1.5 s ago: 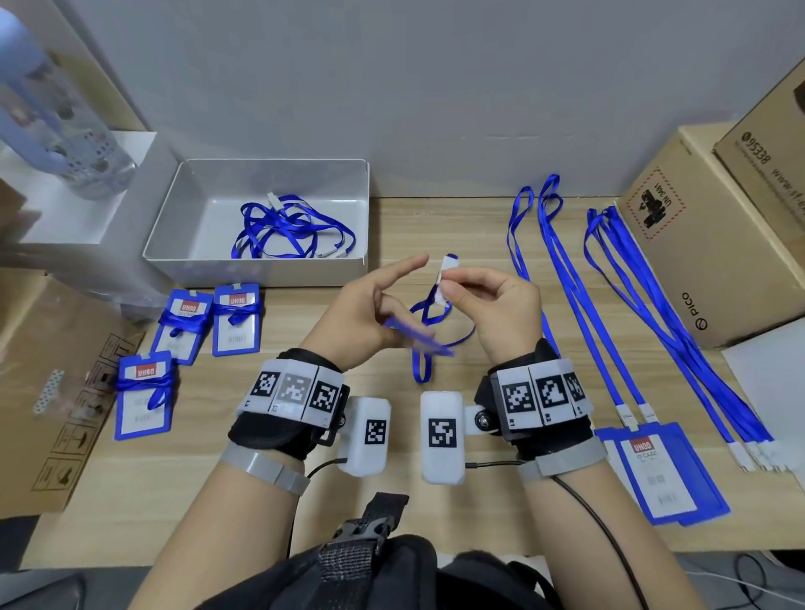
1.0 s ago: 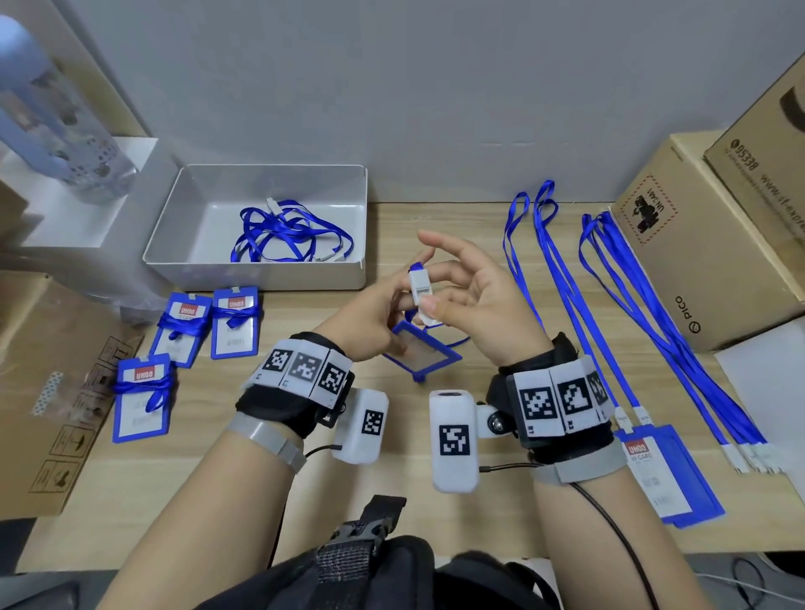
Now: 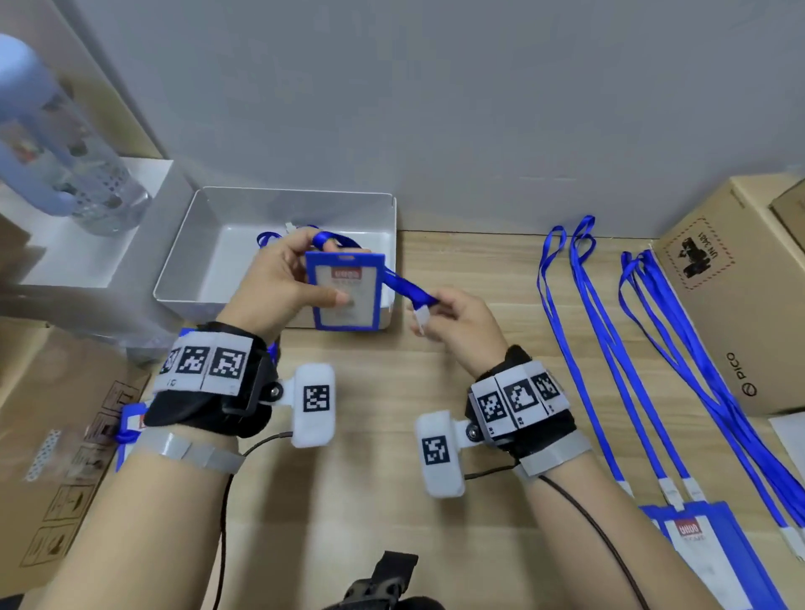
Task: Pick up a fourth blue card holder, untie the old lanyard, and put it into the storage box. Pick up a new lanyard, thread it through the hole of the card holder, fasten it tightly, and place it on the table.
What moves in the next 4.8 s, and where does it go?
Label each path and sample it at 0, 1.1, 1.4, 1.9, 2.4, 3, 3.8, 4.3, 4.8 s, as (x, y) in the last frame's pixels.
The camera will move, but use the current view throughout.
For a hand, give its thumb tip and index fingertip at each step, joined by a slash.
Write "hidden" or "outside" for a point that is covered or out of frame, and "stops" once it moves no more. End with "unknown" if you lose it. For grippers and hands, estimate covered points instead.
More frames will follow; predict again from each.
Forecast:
blue card holder: (345, 291) (475, 329) (568, 369) (621, 386) (619, 398) (590, 394) (504, 371) (469, 361) (476, 376)
blue lanyard with white clip: (377, 267) (348, 279) hidden hidden hidden hidden hidden hidden hidden
blue lanyard with white clip: hidden hidden hidden (703, 395) (734, 363) (717, 409) (563, 390) (533, 393) (535, 398)
left hand: (351, 307)/(333, 259) (471, 327)/(478, 316) (565, 363)/(577, 357) (621, 381)/(626, 374) (615, 387)/(603, 341) (601, 384)/(613, 380) (495, 333)/(532, 360) (469, 341)/(485, 347) (490, 364)/(497, 372)
right hand: (417, 321)/(404, 305) (489, 342)/(493, 328) (687, 414)/(695, 404) (780, 540)/(764, 506) (770, 444)/(792, 425) (615, 368)/(591, 327) (511, 361)/(522, 351) (493, 362)/(482, 335) (496, 356)/(481, 336)

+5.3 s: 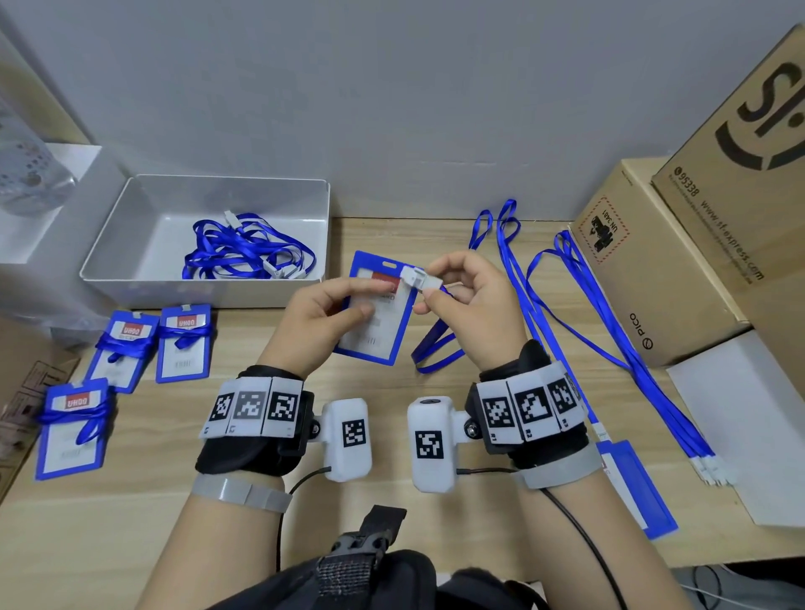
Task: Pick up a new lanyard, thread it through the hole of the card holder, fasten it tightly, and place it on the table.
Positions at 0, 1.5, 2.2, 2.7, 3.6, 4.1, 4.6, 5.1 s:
blue card holder: (376, 308) (372, 336) (372, 337) (379, 342) (377, 346) (373, 345) (380, 344) (396, 324)
blue lanyard with white clip: (438, 342) (433, 353) (437, 350) (442, 356) (443, 356) (439, 356) (437, 355) (464, 341)
left hand: (369, 307)/(389, 282) (374, 304)/(394, 293) (369, 305)/(385, 298) (377, 312)/(394, 305) (409, 321)/(394, 322) (408, 321)/(390, 326) (412, 322)/(397, 326) (390, 282)/(404, 287)
right hand: (428, 292)/(430, 271) (399, 292)/(402, 297) (405, 307)/(411, 288) (412, 316)/(420, 296) (423, 310)/(408, 289) (412, 310)/(404, 294) (418, 311)/(407, 298) (418, 313)/(435, 286)

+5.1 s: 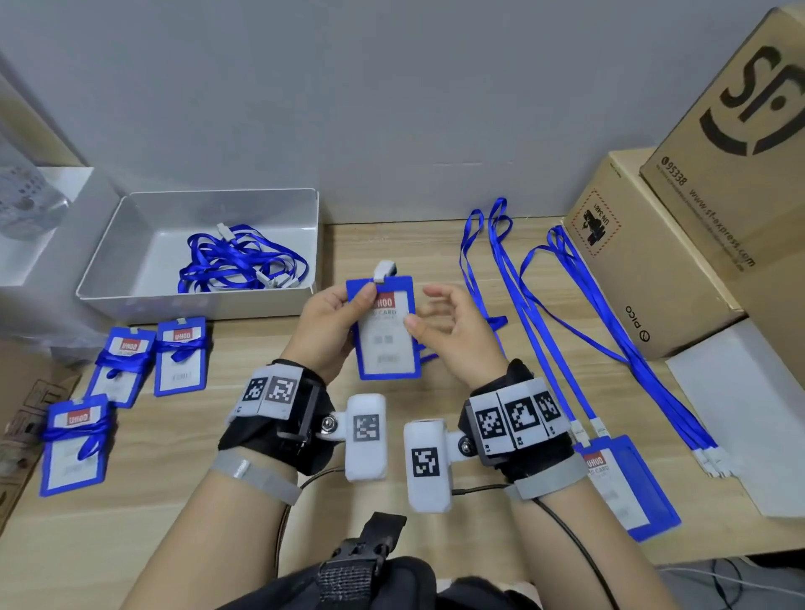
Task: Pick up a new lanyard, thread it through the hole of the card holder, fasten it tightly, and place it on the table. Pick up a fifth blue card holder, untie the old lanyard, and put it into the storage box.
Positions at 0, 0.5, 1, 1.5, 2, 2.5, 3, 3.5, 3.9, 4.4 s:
blue card holder: (385, 328) (486, 423) (584, 506) (573, 493) (591, 485) stops
blue lanyard with white clip: (453, 342) (451, 314) (497, 310) (499, 317) (511, 319) stops
blue card holder: (76, 445) (76, 445) (76, 445) (76, 445) (76, 445) (96, 426) (131, 452) (234, 360) (334, 349) (344, 335)
blue lanyard with white clip: (79, 434) (79, 434) (79, 434) (79, 434) (79, 434) (104, 425) (137, 439) (241, 349) (336, 335) (351, 316)
left hand: (374, 287)/(388, 292) (447, 238)/(461, 240) (473, 226)/(482, 232) (469, 240)/(476, 236) (397, 313)/(400, 298) (100, 426)/(83, 407) (108, 444)/(90, 434) (219, 354)/(228, 333) (335, 350)/(332, 323) (341, 309)/(340, 312)
right hand: (403, 316)/(420, 289) (497, 424)/(497, 422) (589, 485)/(591, 505) (597, 488)/(606, 473) (514, 385)/(505, 370) (223, 401)/(212, 389) (134, 440)/(131, 414) (236, 355)/(228, 332) (350, 344)/(341, 325) (383, 319)/(386, 322)

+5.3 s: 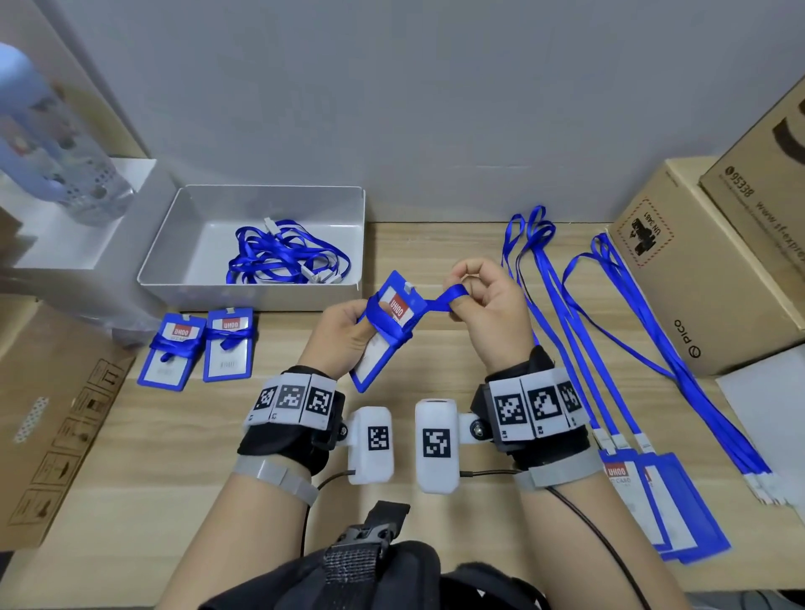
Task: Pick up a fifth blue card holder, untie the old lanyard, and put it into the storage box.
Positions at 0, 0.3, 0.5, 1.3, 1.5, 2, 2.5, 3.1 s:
blue card holder: (387, 331) (384, 346) (369, 350) (411, 361) (415, 366) (413, 369) (413, 364) (409, 364)
blue lanyard with white clip: (409, 314) (433, 299) (447, 291) (428, 307) (429, 304) (427, 307) (424, 296) (438, 310)
left hand: (384, 303)/(393, 326) (393, 321)/(385, 339) (377, 328)/(373, 333) (414, 340)/(417, 284) (419, 343)/(427, 288) (417, 344)/(430, 287) (414, 335)/(418, 273) (418, 345)/(411, 279)
right hand: (444, 282)/(450, 282) (505, 251)/(469, 271) (534, 244)/(495, 261) (424, 314)/(431, 296) (427, 317)/(429, 293) (424, 314)/(426, 303) (414, 322)/(425, 317) (415, 334)/(411, 301)

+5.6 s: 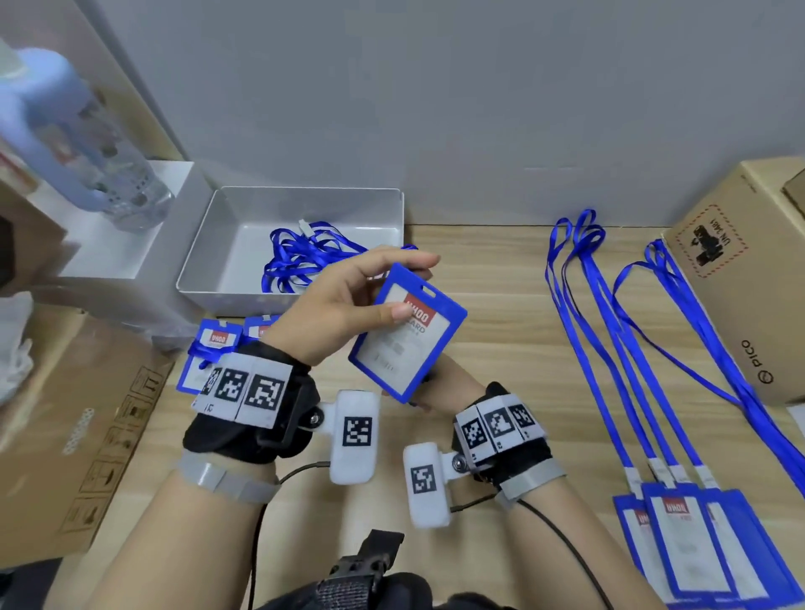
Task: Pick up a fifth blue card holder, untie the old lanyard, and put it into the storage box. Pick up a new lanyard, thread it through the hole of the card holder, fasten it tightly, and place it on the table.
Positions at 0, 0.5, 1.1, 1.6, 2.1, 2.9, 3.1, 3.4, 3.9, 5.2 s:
blue card holder: (407, 332) (250, 225) (453, 317) (606, 375) (644, 396) (578, 367) (505, 343) (388, 324) (395, 342) (450, 349)
blue lanyard with white clip: (413, 252) (308, 199) (348, 259) hidden hidden hidden hidden hidden hidden hidden
blue lanyard with white clip: hidden hidden hidden (744, 374) (751, 398) (711, 308) (625, 294) (468, 354) (453, 394) (492, 389)
left hand: (410, 309)/(432, 262) (250, 204)/(241, 178) (453, 303)/(461, 296) (611, 361)/(615, 356) (652, 381)/(647, 374) (577, 351)/(588, 347) (500, 325)/(513, 322) (386, 306)/(390, 291) (402, 319)/(416, 314) (455, 336)/(478, 330)
right hand: (388, 385)/(394, 388) (341, 237)/(356, 210) (475, 322)/(480, 317) (793, 491)/(796, 465) outside (762, 357)/(762, 341) (662, 274)/(686, 258) (527, 307)/(548, 280) (441, 324)/(447, 316) (489, 333)/(490, 317)

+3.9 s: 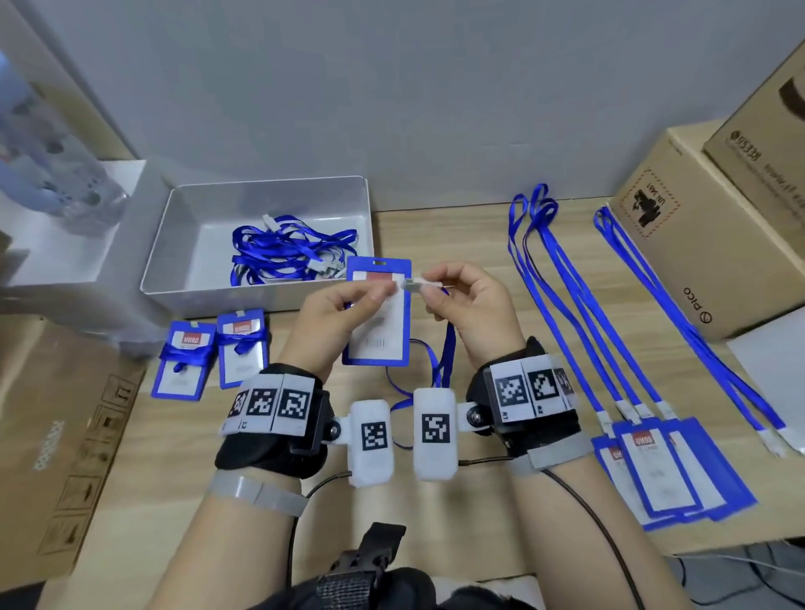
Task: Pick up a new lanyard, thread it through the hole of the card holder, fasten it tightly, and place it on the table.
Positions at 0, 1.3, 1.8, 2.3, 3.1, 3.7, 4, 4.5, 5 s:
blue card holder: (377, 311) (431, 313) (420, 308) (432, 311) (425, 320) (430, 322) (433, 326) (429, 330) (445, 353)
blue lanyard with white clip: (438, 358) (473, 350) (465, 356) (467, 362) (469, 370) (471, 370) (474, 368) (469, 364) (488, 343)
left hand: (383, 288)/(396, 282) (434, 301)/(455, 291) (418, 297)/(431, 259) (414, 282)/(432, 261) (418, 287)/(439, 275) (425, 290)/(445, 279) (435, 292)/(459, 285) (432, 293)/(460, 291) (452, 326)/(461, 319)
right hand: (420, 288)/(426, 278) (466, 292)/(466, 275) (463, 279)/(470, 281) (487, 263)/(477, 263) (463, 299)/(468, 316) (465, 306)/(474, 321) (474, 277)/(470, 312) (463, 311)/(461, 309) (471, 295)/(475, 254)

